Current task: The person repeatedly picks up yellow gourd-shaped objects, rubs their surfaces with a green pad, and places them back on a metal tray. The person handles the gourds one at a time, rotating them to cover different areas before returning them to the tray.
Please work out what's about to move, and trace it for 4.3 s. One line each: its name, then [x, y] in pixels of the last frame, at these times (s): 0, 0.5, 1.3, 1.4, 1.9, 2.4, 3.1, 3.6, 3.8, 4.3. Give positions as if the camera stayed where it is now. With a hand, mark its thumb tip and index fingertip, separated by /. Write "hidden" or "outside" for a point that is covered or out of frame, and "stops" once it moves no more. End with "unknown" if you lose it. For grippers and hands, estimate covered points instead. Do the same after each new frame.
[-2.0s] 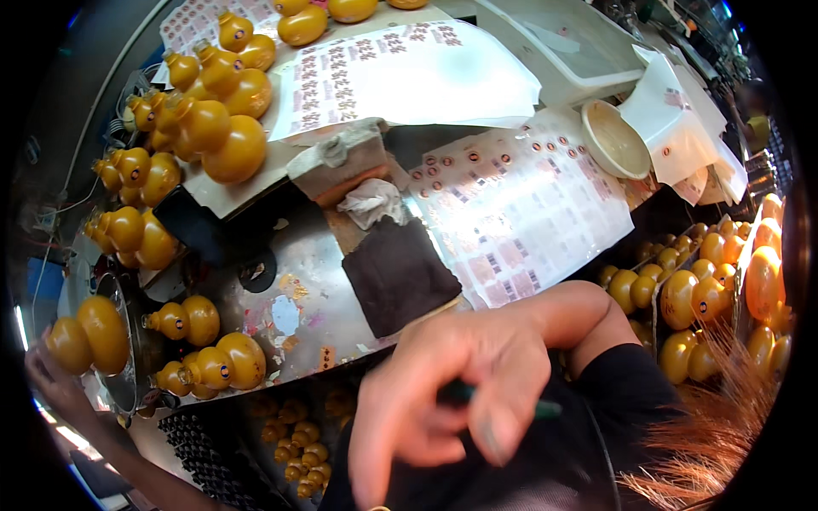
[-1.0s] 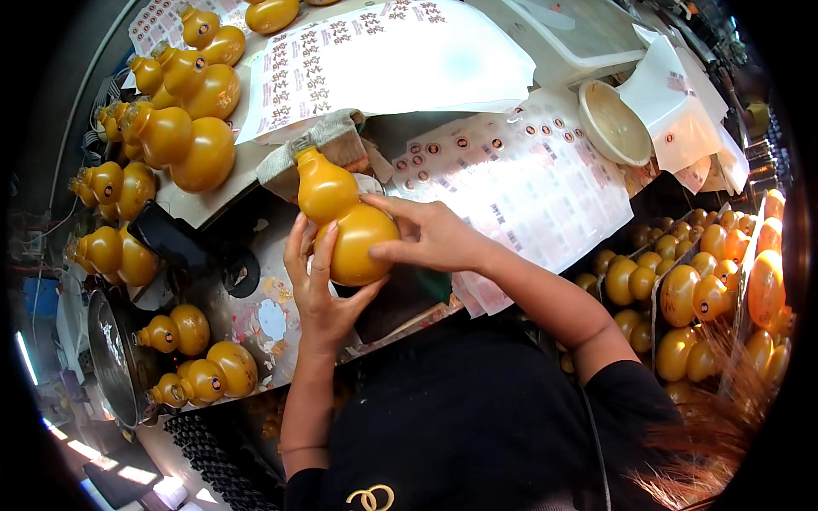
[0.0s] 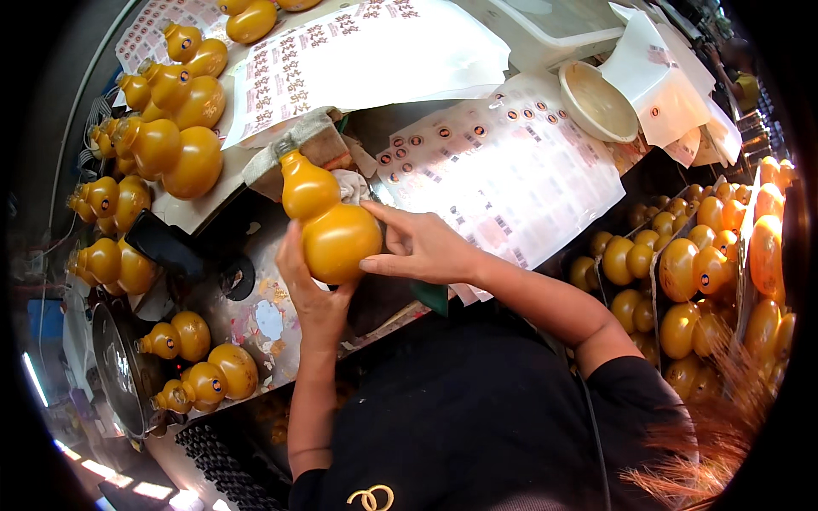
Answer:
green squeegee pad: [431, 295] [412, 313] [575, 276] [559, 268] [579, 252] [467, 234] [433, 253] [432, 267] stops
barcode decal: hidden hidden [562, 212] [562, 212] [576, 202] [392, 227] [353, 253] [348, 251] stops
left hand: [356, 262]/[290, 227] [352, 262]/[292, 230] [350, 250]/[290, 221] [348, 253]/[287, 223] [368, 260]/[296, 223] [368, 257]/[287, 216] [336, 251]/[294, 208] [331, 249]/[300, 207] [331, 249]/[300, 206] [337, 255]/[301, 211]
right hand: [371, 266]/[366, 205] [356, 284]/[340, 221] [576, 237]/[583, 228] [567, 222]/[567, 230] [588, 207]/[589, 203] [408, 215]/[400, 208] [346, 225]/[356, 177] [357, 248]/[364, 190] [360, 251]/[365, 192] [359, 256]/[361, 194]

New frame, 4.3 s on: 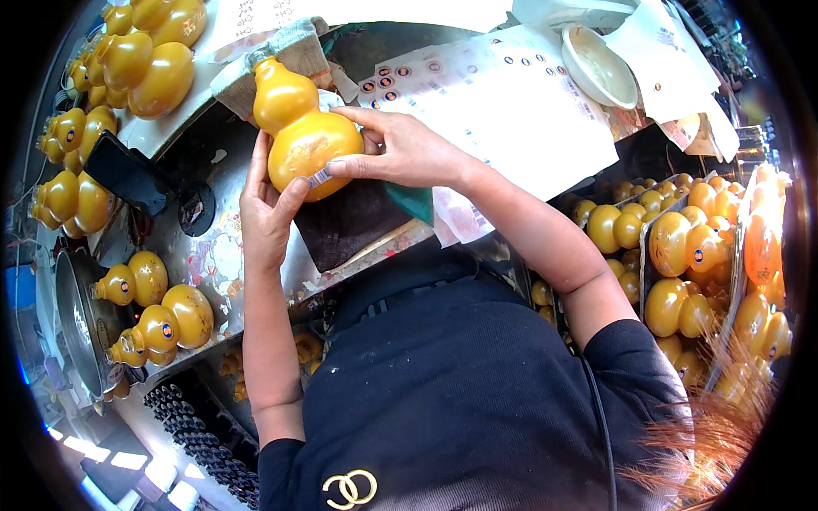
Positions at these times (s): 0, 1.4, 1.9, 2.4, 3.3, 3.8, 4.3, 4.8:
green squeegee pad: [410, 201] [369, 174] [325, 208] [407, 191] [398, 196] [395, 199] [396, 198] [398, 188]
left hand: [304, 174]/[271, 132] [304, 174]/[269, 133] [272, 162]/[274, 134] [304, 145]/[276, 125] [306, 137]/[280, 115] [277, 147]/[278, 131] [264, 152]/[266, 131] [273, 161]/[266, 131]
right hand: [330, 174]/[339, 117] [368, 183]/[379, 154] [337, 225]/[322, 210] [340, 132]/[366, 115] [328, 131]/[341, 139] [324, 136]/[342, 134] [335, 122]/[342, 123] [361, 110]/[352, 123]

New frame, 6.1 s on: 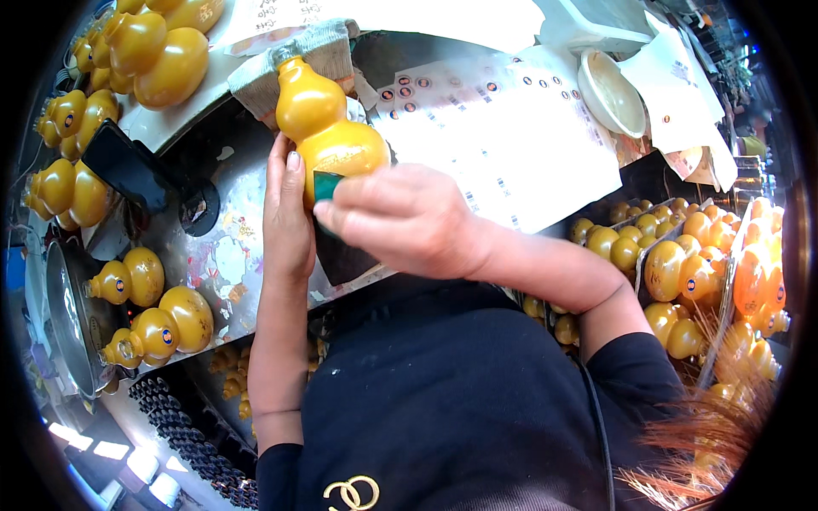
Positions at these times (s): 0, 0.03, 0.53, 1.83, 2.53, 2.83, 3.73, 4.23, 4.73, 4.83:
yellow gourd-shaped bottle: [330, 135] [330, 136] [323, 140] [321, 153] [325, 152] [330, 145] [324, 141] stops
green squeegee pad: [329, 192] [335, 195] [375, 179] [396, 39] [489, 121] [453, 88] [457, 186] [451, 203] [435, 207] [435, 206]
left hand: [287, 154]/[296, 130] [287, 154]/[295, 130] [295, 159]/[284, 128] [259, 194]/[257, 161] [344, 213]/[279, 159] [347, 208]/[297, 156] [353, 207]/[285, 142] [318, 190]/[287, 141] stops
right hand: [351, 216]/[339, 209] [350, 230]/[338, 223] [372, 187]/[391, 152] outside/[370, 12] [450, 61]/[438, 55] [441, 33]/[440, 53] [361, 170]/[374, 165] [367, 175]/[365, 120] [363, 172]/[357, 123] [363, 172]/[360, 124]

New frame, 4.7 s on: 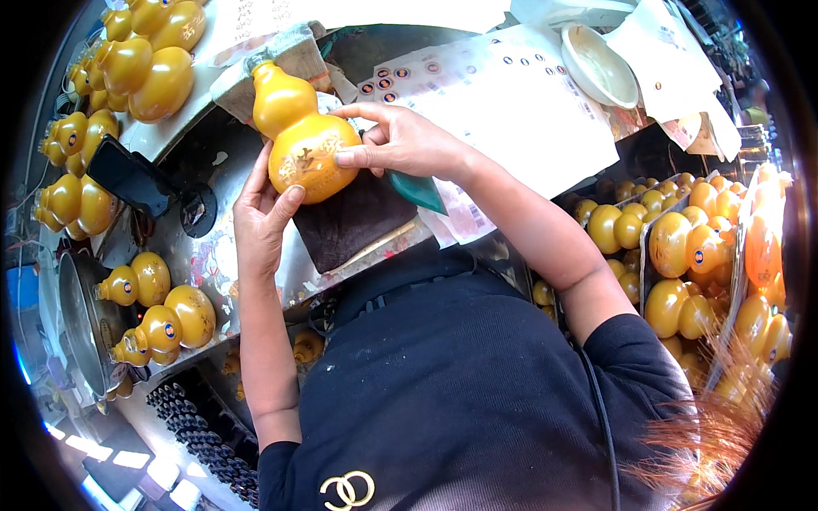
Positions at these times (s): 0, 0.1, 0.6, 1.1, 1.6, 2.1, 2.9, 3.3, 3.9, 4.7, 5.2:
green squeegee pad: [417, 190] [417, 190] [415, 192] [414, 192] [415, 197] [409, 167] [383, 177] [408, 148] [404, 177] [400, 180] [403, 189]
gold calligraphy decal: [308, 164] [308, 163] [309, 157] [309, 159] [310, 162] [310, 162] [315, 162] [311, 165] [313, 172] stops
left hand: [302, 184]/[275, 141] [301, 183]/[276, 142] [289, 178]/[279, 144] [291, 180]/[276, 144] [300, 188]/[275, 145] [285, 184]/[268, 144] [269, 169]/[272, 135] [258, 169]/[263, 140] [267, 164]/[281, 141] [272, 152]/[286, 134] [257, 168]/[278, 142]
right hand: [339, 161]/[337, 117] [340, 161]/[340, 117] [338, 158]/[340, 130] [339, 155]/[342, 131] [339, 165]/[341, 132] [393, 106]/[372, 114] [380, 174]/[395, 169] [412, 105]/[396, 123] [336, 133]/[343, 137] [328, 134]/[339, 138] [338, 134]/[336, 132]

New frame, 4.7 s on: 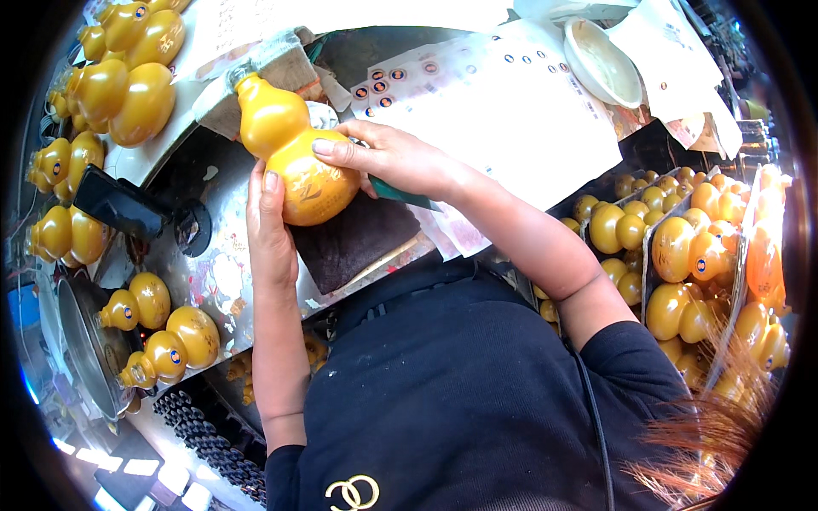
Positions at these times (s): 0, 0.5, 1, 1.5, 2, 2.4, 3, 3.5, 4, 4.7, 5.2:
green squeegee pad: [400, 193] [403, 204] [409, 194] [392, 145] [306, 161] [307, 119] [364, 143] [366, 161] [334, 206] [311, 249] [288, 131]
gold calligraphy decal: [316, 192] [311, 190] [311, 180] [315, 180] [315, 199] [315, 180] [312, 187] [307, 187] [304, 178] [311, 176] [316, 180]
left hand: [263, 172]/[278, 148] [249, 190]/[270, 156] [248, 188]/[273, 158] [280, 168]/[270, 142] [250, 171]/[276, 144] [265, 167]/[273, 142] [249, 182]/[261, 149] [244, 181]/[263, 151] [250, 175]/[280, 155] [258, 171]/[287, 147] [253, 178]/[279, 151]
right hand: [322, 150]/[333, 149] [333, 151]/[330, 143] [336, 152]/[331, 144] [391, 111]/[363, 128] [304, 166]/[286, 133] [304, 134]/[295, 96] [362, 146]/[375, 107] [362, 166]/[385, 129] [344, 224]/[333, 212] [336, 253]/[320, 252] [278, 142]/[270, 100]

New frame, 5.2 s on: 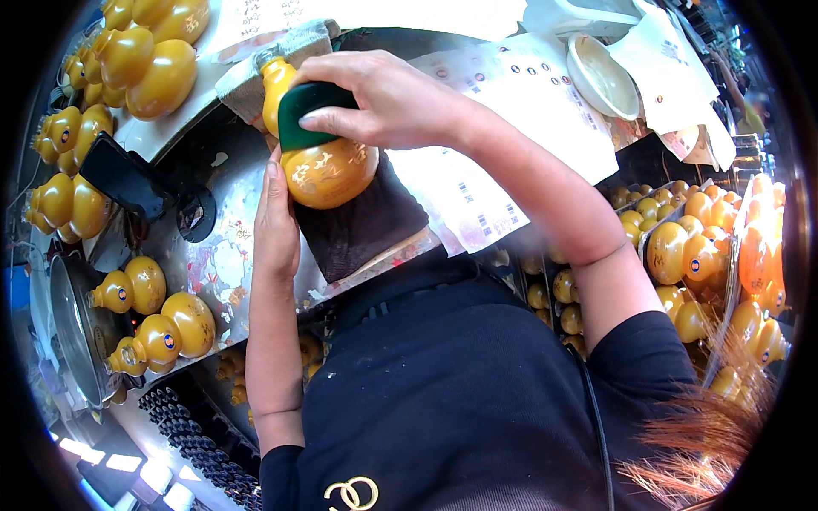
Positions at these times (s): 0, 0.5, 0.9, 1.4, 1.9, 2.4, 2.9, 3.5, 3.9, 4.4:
green squeegee pad: [313, 115] [349, 113] [401, 146] [389, 154] [382, 146] [340, 126] [317, 85] [507, 117] [438, 102] [448, 95]
left hand: [268, 162]/[295, 140] [265, 160]/[274, 132] [263, 163]/[274, 137] [261, 162]/[272, 136] [259, 162]/[276, 135] [261, 163]/[279, 139] [254, 161]/[272, 141] [229, 192]/[235, 166] [239, 187]/[243, 163] [238, 178]/[244, 156]
right hand: [304, 124]/[298, 84] [335, 131]/[344, 88] [389, 148]/[410, 120] [382, 164]/[401, 132] [376, 156]/[378, 126] [332, 139]/[329, 109] [308, 108]/[309, 73] [481, 78]/[469, 75] [417, 76]/[413, 70] [405, 72]/[401, 63]

